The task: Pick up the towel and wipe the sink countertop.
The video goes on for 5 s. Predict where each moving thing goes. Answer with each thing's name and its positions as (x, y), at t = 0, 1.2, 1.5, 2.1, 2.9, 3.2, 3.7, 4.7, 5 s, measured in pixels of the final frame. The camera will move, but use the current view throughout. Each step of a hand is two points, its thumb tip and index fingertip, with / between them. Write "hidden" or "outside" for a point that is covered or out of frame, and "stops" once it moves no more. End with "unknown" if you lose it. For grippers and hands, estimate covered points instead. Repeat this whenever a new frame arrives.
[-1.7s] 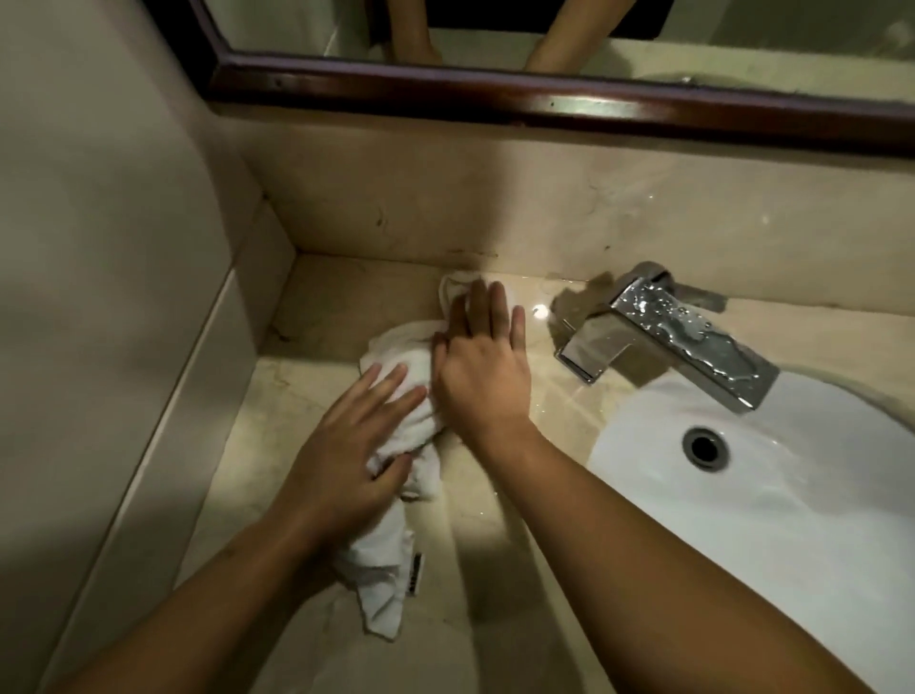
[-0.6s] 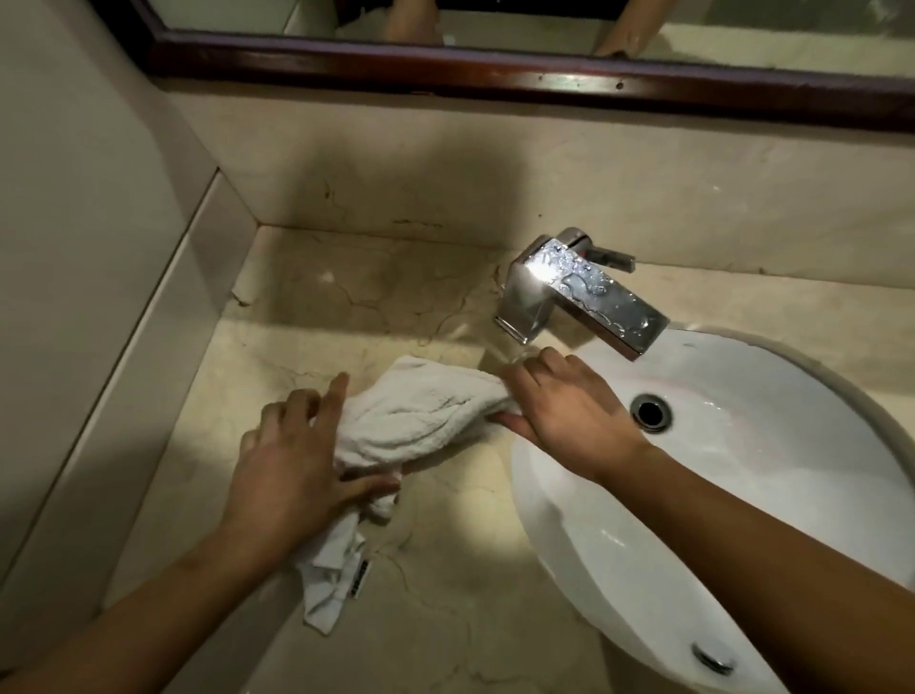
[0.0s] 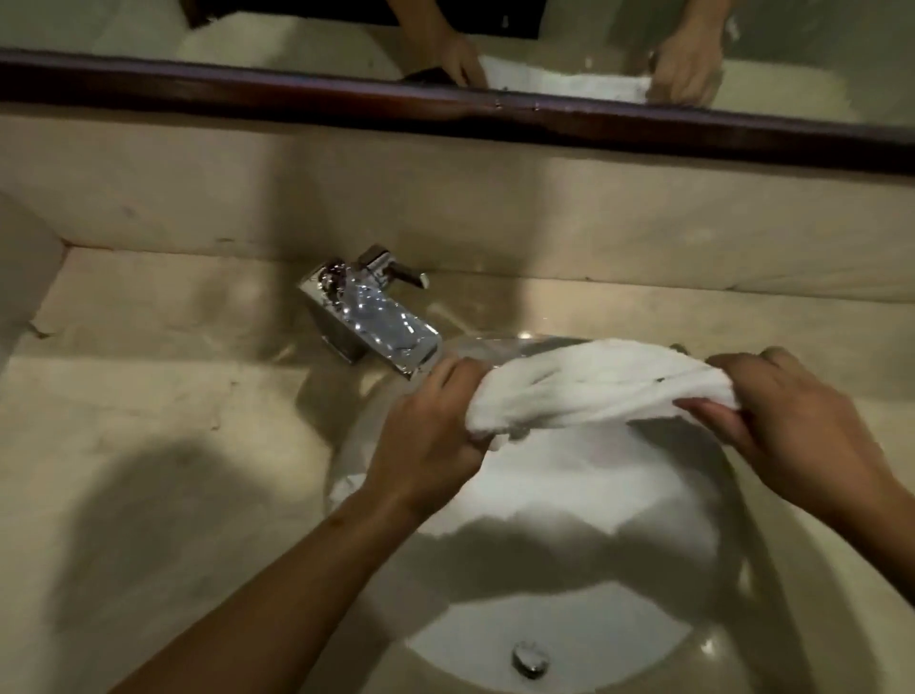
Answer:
white towel: (565, 386) (545, 293) (540, 293) (530, 295) (503, 290) (506, 290) (493, 288) (520, 285) (515, 305)
left hand: (494, 425)/(494, 381) (458, 291)/(468, 269) (494, 327)/(469, 262) (497, 287)/(428, 252) (446, 270)/(390, 278) (447, 274)/(385, 262) (434, 275)/(388, 271) (495, 273)/(435, 253) (494, 298)/(455, 312)
right hand: (692, 397)/(703, 372) (640, 331)/(647, 302) (624, 328)/(631, 290) (615, 337)/(617, 290) (609, 327)/(612, 295) (558, 328)/(542, 279) (550, 311)/(521, 276) (561, 318)/(540, 282) (560, 317)/(546, 302)

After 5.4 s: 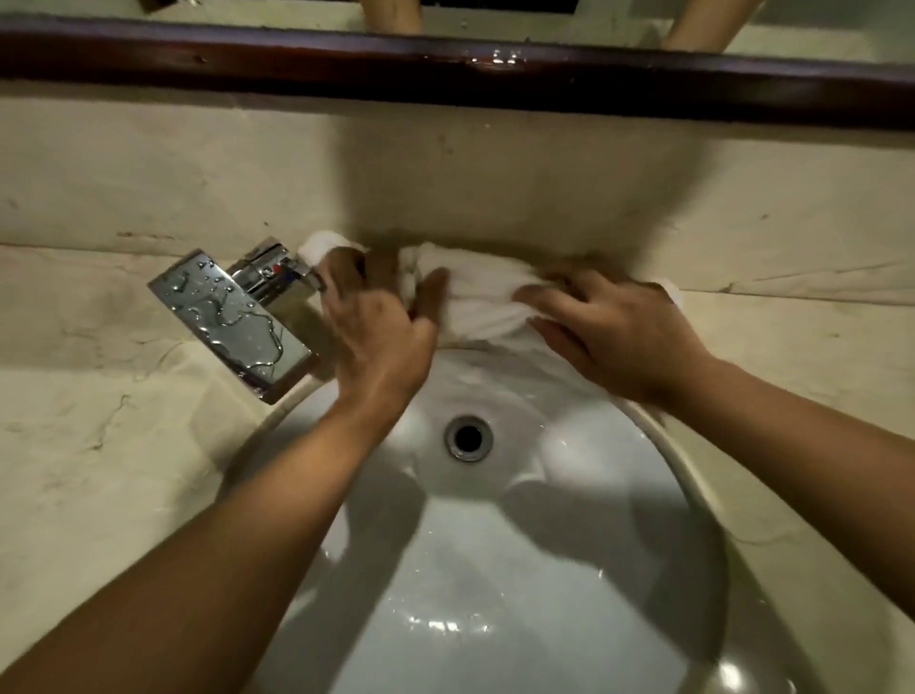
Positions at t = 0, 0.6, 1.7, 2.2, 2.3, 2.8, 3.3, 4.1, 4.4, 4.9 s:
white towel: (475, 295) (485, 358) (816, 395) outside outside outside outside (832, 658) outside outside
left hand: (434, 272)/(385, 281) (448, 337)/(412, 349) (790, 349)/(761, 331) outside outside (821, 682)/(783, 608) outside (864, 626)/(852, 577) outside outside
right hand: (537, 313)/(525, 287) (550, 390)/(533, 365) outside outside outside outside outside outside outside outside

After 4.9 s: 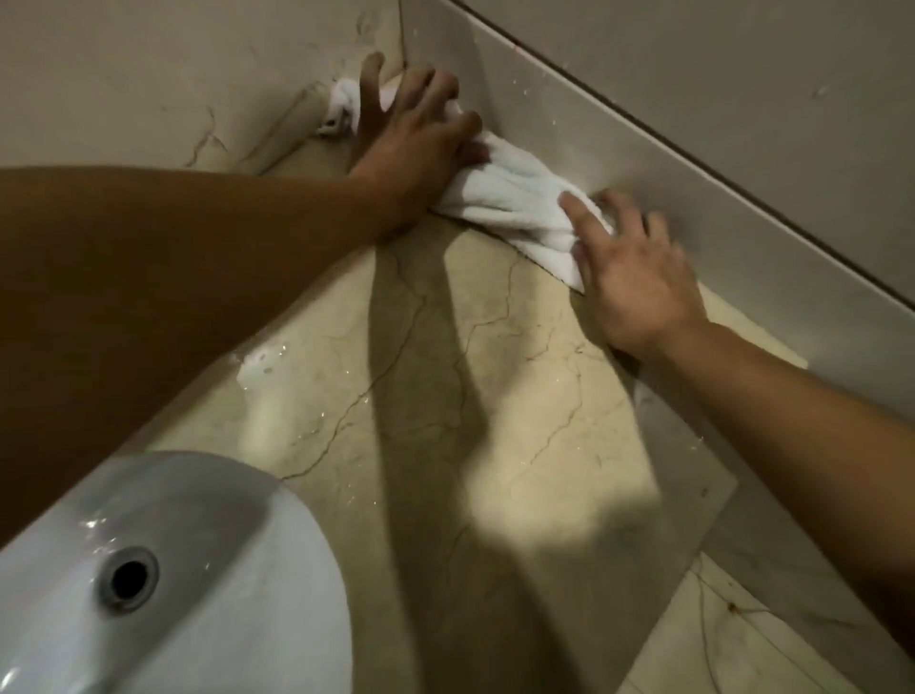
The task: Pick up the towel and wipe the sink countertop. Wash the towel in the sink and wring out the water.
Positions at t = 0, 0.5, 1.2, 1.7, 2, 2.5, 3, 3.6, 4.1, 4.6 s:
white towel: (497, 186) (460, 199) (346, 533) outside hidden hidden hidden hidden hidden hidden
left hand: (475, 152)/(464, 130) (445, 170)/(423, 148) (327, 476)/(327, 417) outside unknown
right hand: (580, 245)/(572, 189) (545, 267)/(534, 216) outside/(393, 605) outside unknown

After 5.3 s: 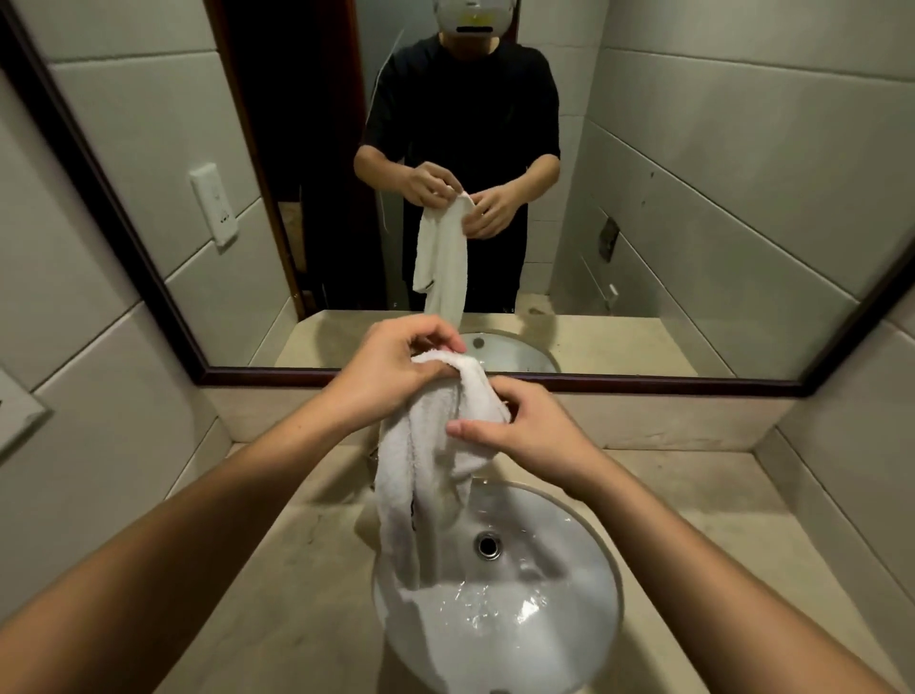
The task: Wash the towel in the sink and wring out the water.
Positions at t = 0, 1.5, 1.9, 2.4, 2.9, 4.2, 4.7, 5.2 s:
white towel: (432, 451) (529, 461) (514, 442) (562, 358) (617, 385) (522, 377) (528, 407) (504, 450)
left hand: (453, 367)/(462, 353) (537, 335)/(536, 340) (473, 329)/(465, 330) (579, 450)/(542, 396) (587, 461)/(601, 423) (518, 300)/(513, 303) (443, 341)/(495, 347) (487, 358)/(486, 364)
right hand: (448, 425)/(458, 407) (572, 388)/(549, 374) (540, 365)/(537, 357) (626, 231)/(610, 227) (737, 264)/(724, 258) (505, 434)/(508, 384) (532, 395)/(487, 400) (498, 470)/(475, 450)

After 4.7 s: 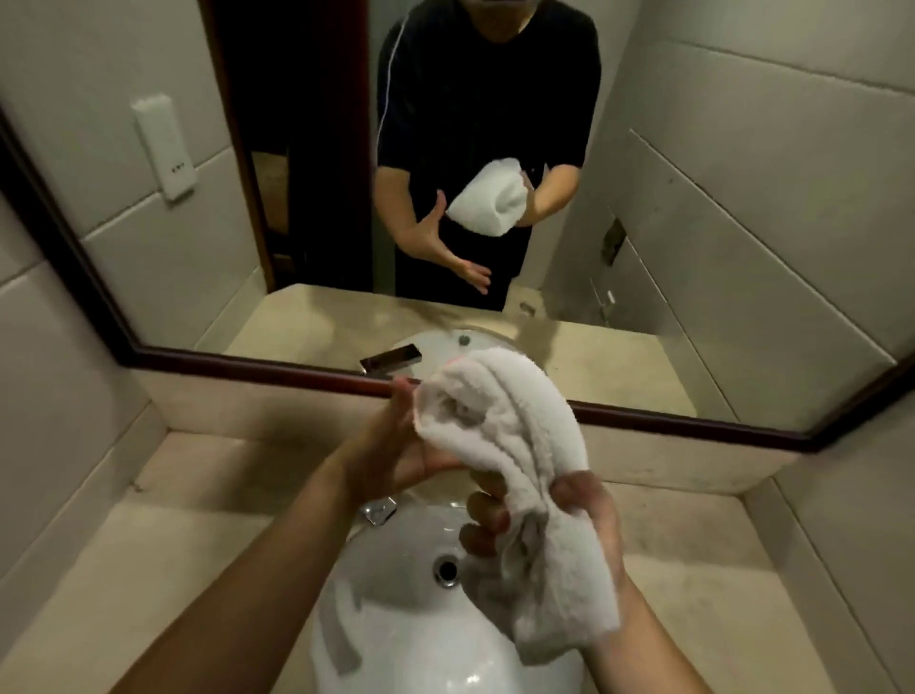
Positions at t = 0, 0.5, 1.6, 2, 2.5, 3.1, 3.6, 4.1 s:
white towel: (526, 494) (484, 533) (526, 575) (500, 575) (469, 564) (478, 551) (471, 531) (475, 536)
left hand: (420, 375)/(486, 380) (476, 398)/(472, 402) (442, 456)/(495, 401) (467, 435)/(486, 417) (470, 460)/(476, 473) (462, 440)/(518, 414) (471, 461)/(470, 474) (480, 469)/(481, 457)
right hand: (535, 484)/(471, 468) (475, 588)/(446, 523) (527, 614)/(487, 622) (504, 589)/(459, 634) (441, 606)/(455, 593) (497, 589)/(428, 600) (461, 593)/(481, 544) (458, 600)/(489, 515)

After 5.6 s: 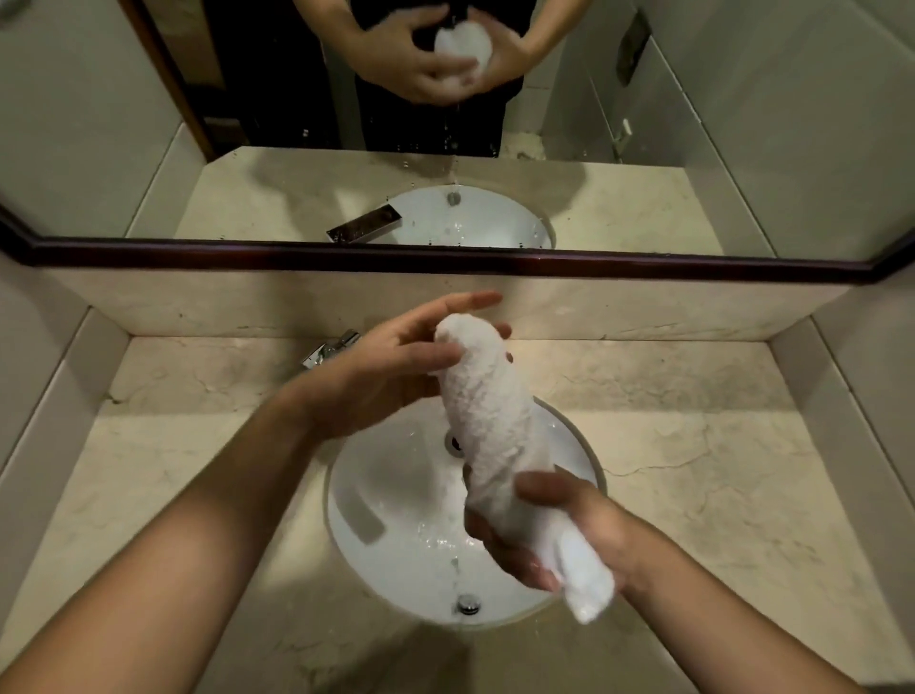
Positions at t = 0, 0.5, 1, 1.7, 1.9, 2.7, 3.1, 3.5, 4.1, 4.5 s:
white towel: (508, 455) hidden hidden (458, 419) (459, 429) (460, 438) (462, 439) (459, 444) (483, 454) (459, 427)

